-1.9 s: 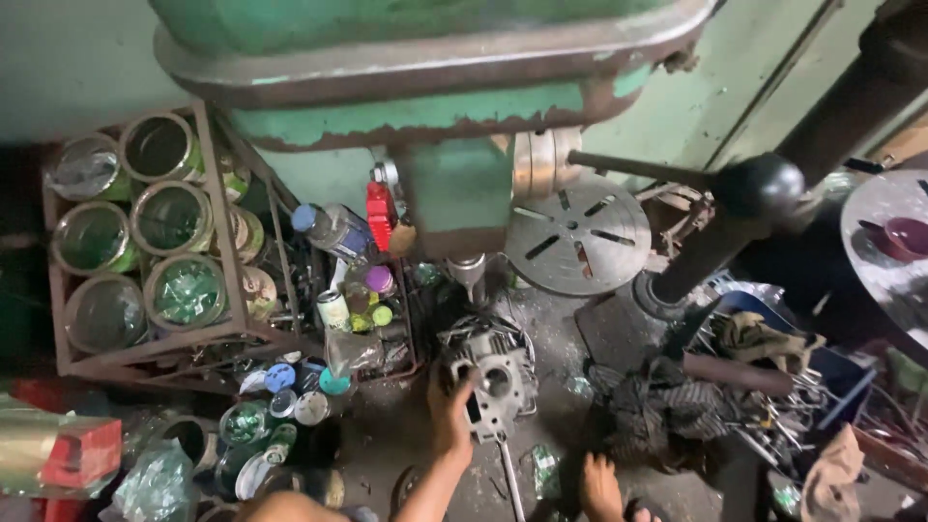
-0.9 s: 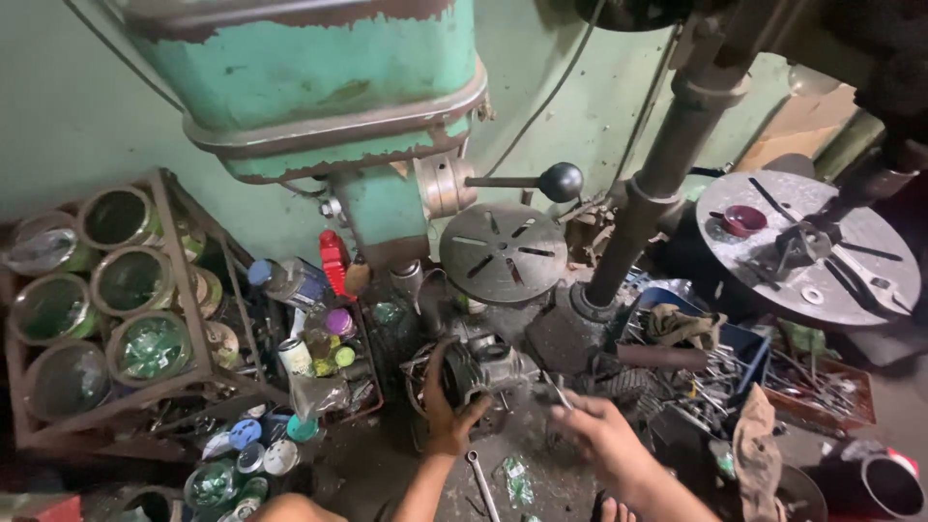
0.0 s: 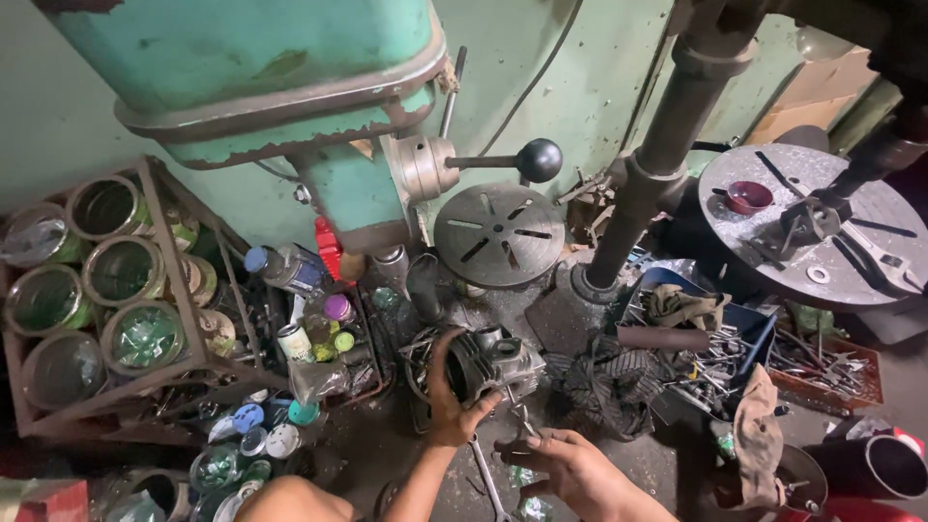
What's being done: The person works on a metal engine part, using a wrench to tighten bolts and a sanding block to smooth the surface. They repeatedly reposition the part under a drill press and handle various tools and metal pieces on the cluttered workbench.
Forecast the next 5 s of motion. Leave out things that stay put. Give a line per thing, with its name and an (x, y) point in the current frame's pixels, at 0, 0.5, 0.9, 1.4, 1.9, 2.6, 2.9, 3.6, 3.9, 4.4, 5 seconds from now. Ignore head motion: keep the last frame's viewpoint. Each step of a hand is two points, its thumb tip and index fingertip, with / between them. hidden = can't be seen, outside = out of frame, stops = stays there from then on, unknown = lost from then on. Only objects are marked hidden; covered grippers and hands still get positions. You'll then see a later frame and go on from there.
finned metal cylinder head: (493, 367) (497, 369) (497, 370) (493, 366) (494, 366) (490, 366) (490, 372) (491, 387) (490, 382) (469, 383) (487, 462)
metal pliers: (525, 426) (528, 427) (529, 427) (529, 430) (531, 431) (529, 430) (523, 426) (526, 429) (524, 431) (572, 394) (563, 406)
small steel pin: (510, 394) (511, 398) (511, 399) (508, 395) (509, 396) (509, 394) (506, 399) (535, 381) (545, 374) (560, 365) (557, 391)
left hand: (498, 395)/(460, 333) (498, 397)/(463, 335) (499, 399)/(462, 336) (495, 396)/(460, 333) (496, 395)/(456, 334) (494, 392)/(456, 336) (489, 382)/(456, 335) (496, 378)/(457, 346) (497, 380)/(455, 350) (479, 388)/(430, 370) (508, 442)/(492, 403)
right hand: (532, 439)/(512, 444) (534, 440)/(514, 441) (533, 444)/(518, 440) (536, 466)/(518, 430) (541, 468)/(518, 438) (528, 459)/(518, 442) (546, 441)/(528, 438) (545, 430)/(522, 434) (531, 453)/(521, 440) (569, 419)/(585, 389) (563, 430)/(574, 401)

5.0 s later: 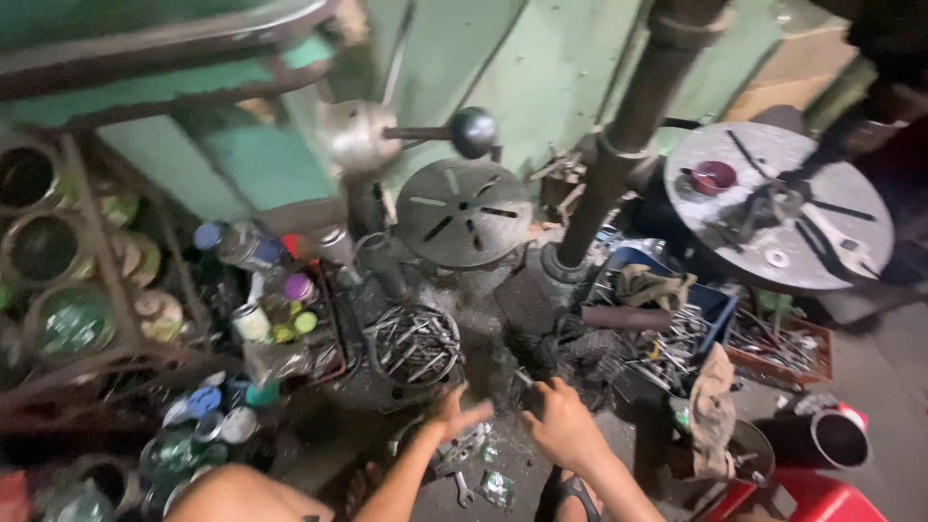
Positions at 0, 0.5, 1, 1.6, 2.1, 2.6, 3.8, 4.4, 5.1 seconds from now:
metal pliers: (531, 387) (503, 443) (516, 467) stops
small steel pin: (521, 376) hidden hidden hidden (697, 272) (598, 322) hidden hidden hidden
brown sandpaper roll: (626, 318) (626, 318) (626, 318) (617, 310) (635, 302) (609, 384) (449, 442) (473, 455) (478, 464)
left hand: (478, 422)/(463, 384) (462, 362)/(481, 374) (517, 362)/(537, 355) (582, 313)/(572, 312) (607, 301)/(603, 301) (571, 316)/(571, 307) (459, 405)/(462, 398) (469, 422)/(478, 424) (482, 430)/(468, 426)
right hand: (528, 414)/(541, 384) (503, 445)/(511, 448) (518, 387)/(512, 382) (696, 291)/(712, 279) (705, 283)/(717, 275) (613, 336)/(607, 319) (482, 410)/(473, 390) (504, 439)/(498, 418) (498, 431)/(508, 414)

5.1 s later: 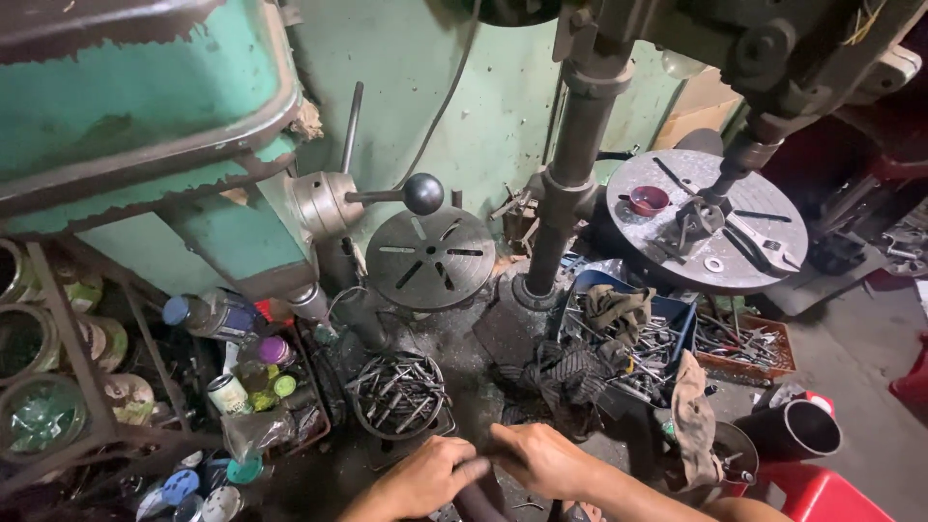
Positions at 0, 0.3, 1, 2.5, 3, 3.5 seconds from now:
left hand: (482, 467)/(468, 465) (478, 470)/(478, 469) (472, 470)/(482, 457) (482, 462)/(481, 456) (480, 476)/(478, 473) (486, 485)/(487, 480)
right hand: (498, 466)/(505, 448) (498, 475)/(501, 456) (503, 475)/(510, 471) (512, 469)/(514, 463) (509, 478)/(509, 470) (517, 494)/(520, 479)

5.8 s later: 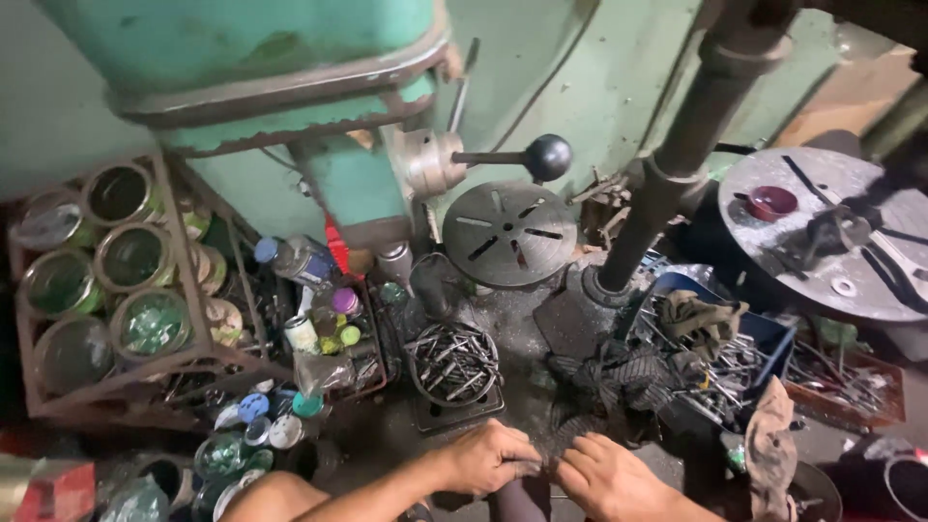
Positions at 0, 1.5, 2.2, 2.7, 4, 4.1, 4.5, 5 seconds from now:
finned metal cylinder head: (493, 479) (493, 479) (493, 479) (493, 479) (493, 479) (489, 465) (495, 453) (559, 400)
small steel pin: hidden hidden (573, 392) (596, 367) (554, 396) (573, 386) (571, 352) (597, 343)
brown sandpaper roll: (519, 499) (520, 483) (522, 399) (677, 347) stops
left hand: (528, 477)/(534, 469) (527, 453)/(529, 445) (511, 374)/(504, 364) (579, 310)/(597, 301) (481, 410)/(482, 380) (482, 439)/(475, 402) (493, 469)/(472, 417) (505, 370)/(511, 358)
right hand: (551, 497)/(565, 483) (550, 462)/(558, 452) (591, 389)/(589, 419) (602, 374)/(601, 376) (563, 416)/(573, 393) (573, 402)/(583, 386) (593, 371)/(591, 369) (627, 365)/(614, 358)

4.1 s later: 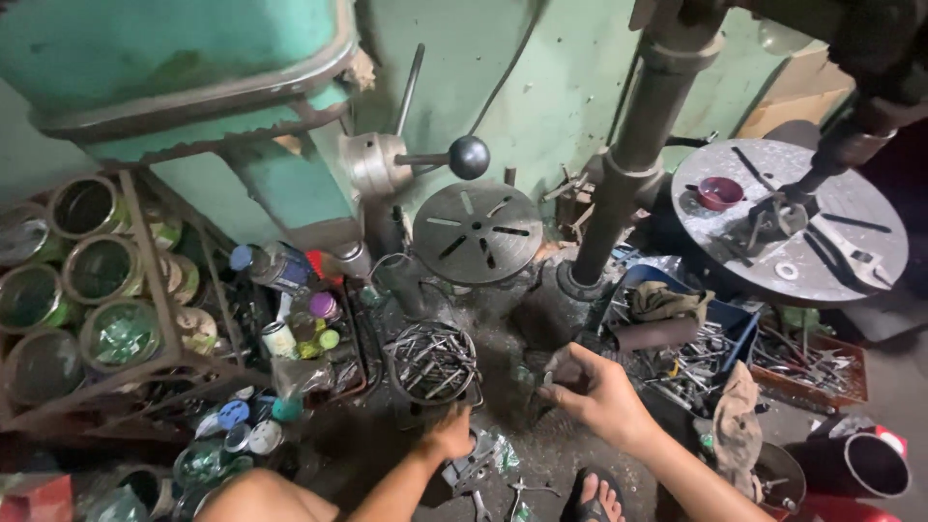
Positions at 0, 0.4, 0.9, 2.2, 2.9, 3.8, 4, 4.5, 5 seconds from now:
finned metal cylinder head: (468, 461) (476, 450) (516, 390) (433, 402) (419, 399) (450, 416) (463, 418) (478, 425) (470, 433)
small steel pin: (545, 380) (542, 347) (566, 337) (503, 421) hidden (502, 424) (499, 431) (502, 440) (501, 444)
left hand: (471, 438)/(464, 402) (483, 468)/(462, 417) (486, 368)/(494, 356) (477, 395)/(463, 354) (487, 408)/(457, 352) (471, 411)/(468, 359) (491, 445)/(480, 356) (508, 469)/(491, 374) (505, 469)/(486, 381)
right hand: (546, 396)/(555, 380) (563, 364)/(562, 363) (594, 357)/(584, 351) (525, 436)/(516, 428) (521, 444)/(508, 428) (508, 438)/(528, 344) (504, 449)/(524, 364) (511, 462)/(533, 373) (507, 461)/(527, 379)

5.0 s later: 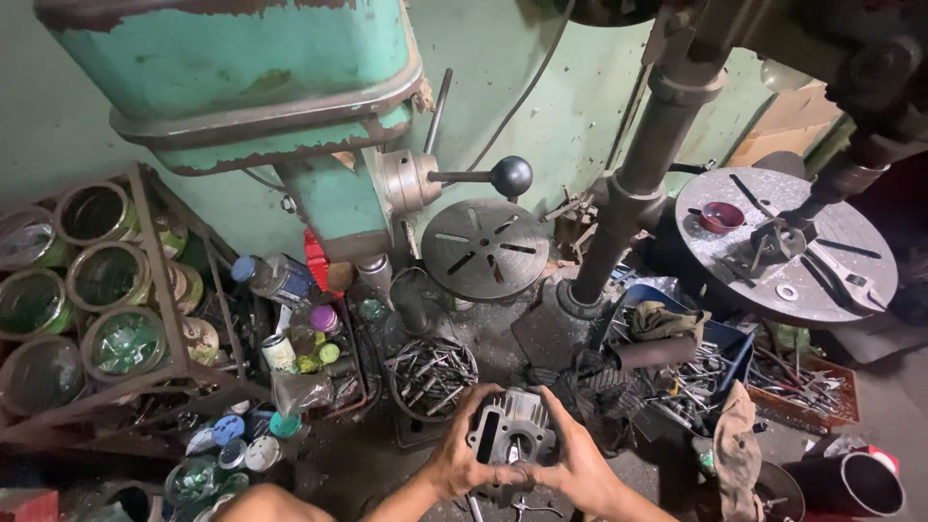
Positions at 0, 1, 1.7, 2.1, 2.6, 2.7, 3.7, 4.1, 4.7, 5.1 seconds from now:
finned metal cylinder head: (513, 435) (509, 403) (515, 421) (527, 424) (508, 383) (507, 382) (505, 372) (503, 369) (502, 368) (510, 398)
left hand: (520, 477)/(497, 389) (487, 398)/(486, 374) (492, 409)/(500, 392) (489, 396)/(496, 384) (479, 384)/(487, 372) (475, 381)/(480, 368) (483, 391)/(474, 361) (485, 395)/(476, 361) (485, 389)/(470, 357) (489, 381)/(496, 373)
right hand: (520, 470)/(537, 387) (526, 425)/(531, 389) (537, 437)/(534, 392) (552, 420)/(543, 379) (539, 388)/(559, 355) (534, 392)/(548, 366) (516, 408)/(523, 385) (516, 410)/(522, 385) (517, 403)/(524, 383) (529, 421)/(522, 387)

